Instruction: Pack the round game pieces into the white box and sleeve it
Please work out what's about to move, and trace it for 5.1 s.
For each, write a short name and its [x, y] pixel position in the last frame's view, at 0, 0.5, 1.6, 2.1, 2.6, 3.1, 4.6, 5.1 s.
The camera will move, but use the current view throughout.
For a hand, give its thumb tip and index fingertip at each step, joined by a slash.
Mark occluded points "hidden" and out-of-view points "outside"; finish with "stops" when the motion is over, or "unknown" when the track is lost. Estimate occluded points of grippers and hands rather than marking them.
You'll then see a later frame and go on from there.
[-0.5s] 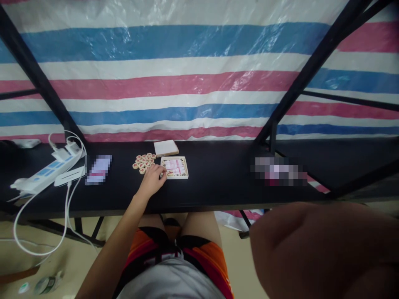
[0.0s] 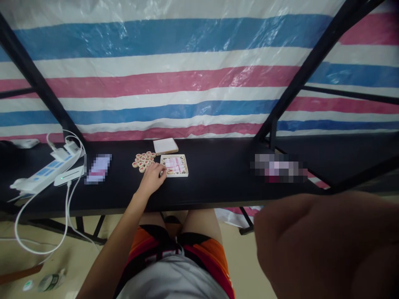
round wooden game piece: [134, 164] [134, 164] [134, 164] [134, 164] [135, 165] [142, 162] hidden hidden
left hand: [166, 171]/[166, 171] [152, 167]/[153, 166] [176, 169]/[176, 169] [174, 169]/[175, 168] [136, 168]/[135, 165] [150, 162]/[149, 160] [143, 166]/[141, 166] [143, 163]/[141, 162]

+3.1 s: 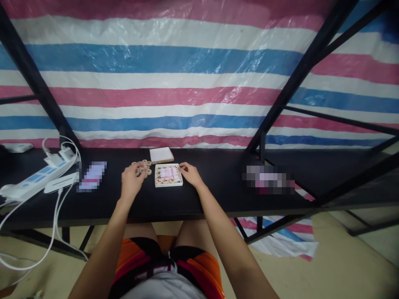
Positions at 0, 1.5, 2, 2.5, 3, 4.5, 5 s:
round wooden game piece: hidden [136, 170] [134, 169] [157, 174] hidden hidden hidden
round wooden game piece: hidden hidden hidden hidden hidden [148, 174] [165, 175]
left hand: [146, 170]/[145, 168] [139, 174]/[137, 174] [139, 172]/[137, 171] [159, 175]/[159, 175] [149, 172]/[150, 171] [150, 176]/[150, 172] [168, 175]/[167, 177]

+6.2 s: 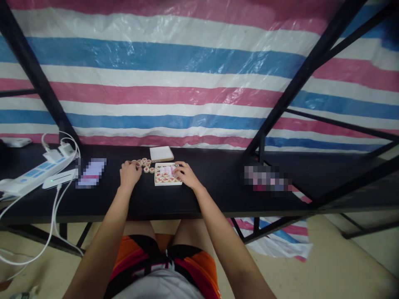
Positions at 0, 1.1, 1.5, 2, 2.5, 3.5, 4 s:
round wooden game piece: hidden [145, 161] [170, 170] hidden hidden hidden hidden
round wooden game piece: hidden hidden [133, 162] [133, 162] [133, 161] [153, 164] [161, 171]
left hand: [140, 167]/[138, 165] [151, 164]/[151, 162] [171, 173]/[172, 175] [165, 165]/[166, 168] [135, 162]/[134, 157] [154, 165]/[153, 163] [167, 173]/[161, 176]
right hand: [177, 172]/[172, 174] [177, 172]/[172, 177] [179, 171]/[174, 175] [178, 171]/[171, 173] [177, 171]/[170, 174] [173, 170]/[168, 169] [169, 174]/[166, 174]

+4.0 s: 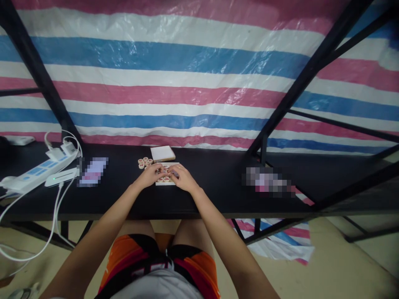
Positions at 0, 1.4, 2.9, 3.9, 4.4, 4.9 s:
round wooden game piece: hidden hidden hidden [145, 168] [163, 168] [163, 169]
left hand: [168, 173]/[162, 175] [143, 168]/[144, 164] [161, 168]/[161, 172] [148, 169]/[145, 167] [166, 169]/[166, 169] [165, 167]/[164, 172]
right hand: [170, 174]/[167, 173] [182, 170]/[179, 174] [184, 168]/[181, 169] stops

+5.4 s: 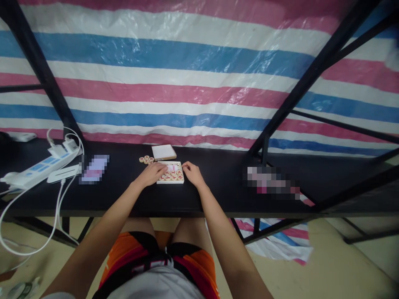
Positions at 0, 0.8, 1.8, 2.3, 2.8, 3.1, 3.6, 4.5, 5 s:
round wooden game piece: hidden [149, 161] [158, 164] [170, 168] [179, 166] hidden hidden hidden hidden
left hand: [167, 168]/[169, 170] [152, 162]/[153, 160] [160, 165]/[159, 165] [170, 171]/[170, 171] [151, 162]/[152, 161] [151, 166]/[152, 166] [152, 167]/[155, 166] [154, 170]/[155, 170] [167, 170]/[166, 168]
right hand: [185, 167]/[182, 168] [183, 167]/[181, 167] [184, 166]/[182, 166] [172, 171]/[170, 167] [179, 166]/[178, 165] [177, 167]/[175, 170] [176, 167]/[173, 170] [178, 164]/[173, 171] [170, 172]/[165, 167]

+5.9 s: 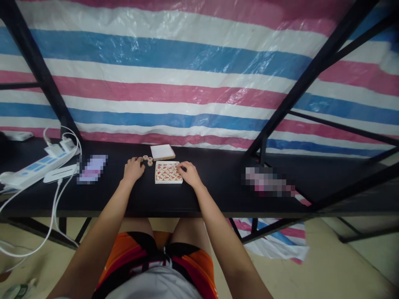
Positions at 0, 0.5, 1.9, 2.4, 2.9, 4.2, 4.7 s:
round wooden game piece: [140, 159] [141, 161] [180, 163] [179, 164] hidden hidden hidden
left hand: [143, 165]/[143, 160] [143, 165]/[142, 164] [152, 162]/[153, 161] [150, 168]/[153, 161] [150, 167]/[152, 163] stops
right hand: [179, 168]/[176, 169] [177, 166]/[175, 171] [181, 164]/[180, 162] [181, 165]/[175, 165] [180, 164]/[175, 164] [173, 167]/[168, 166] [173, 166]/[169, 165]

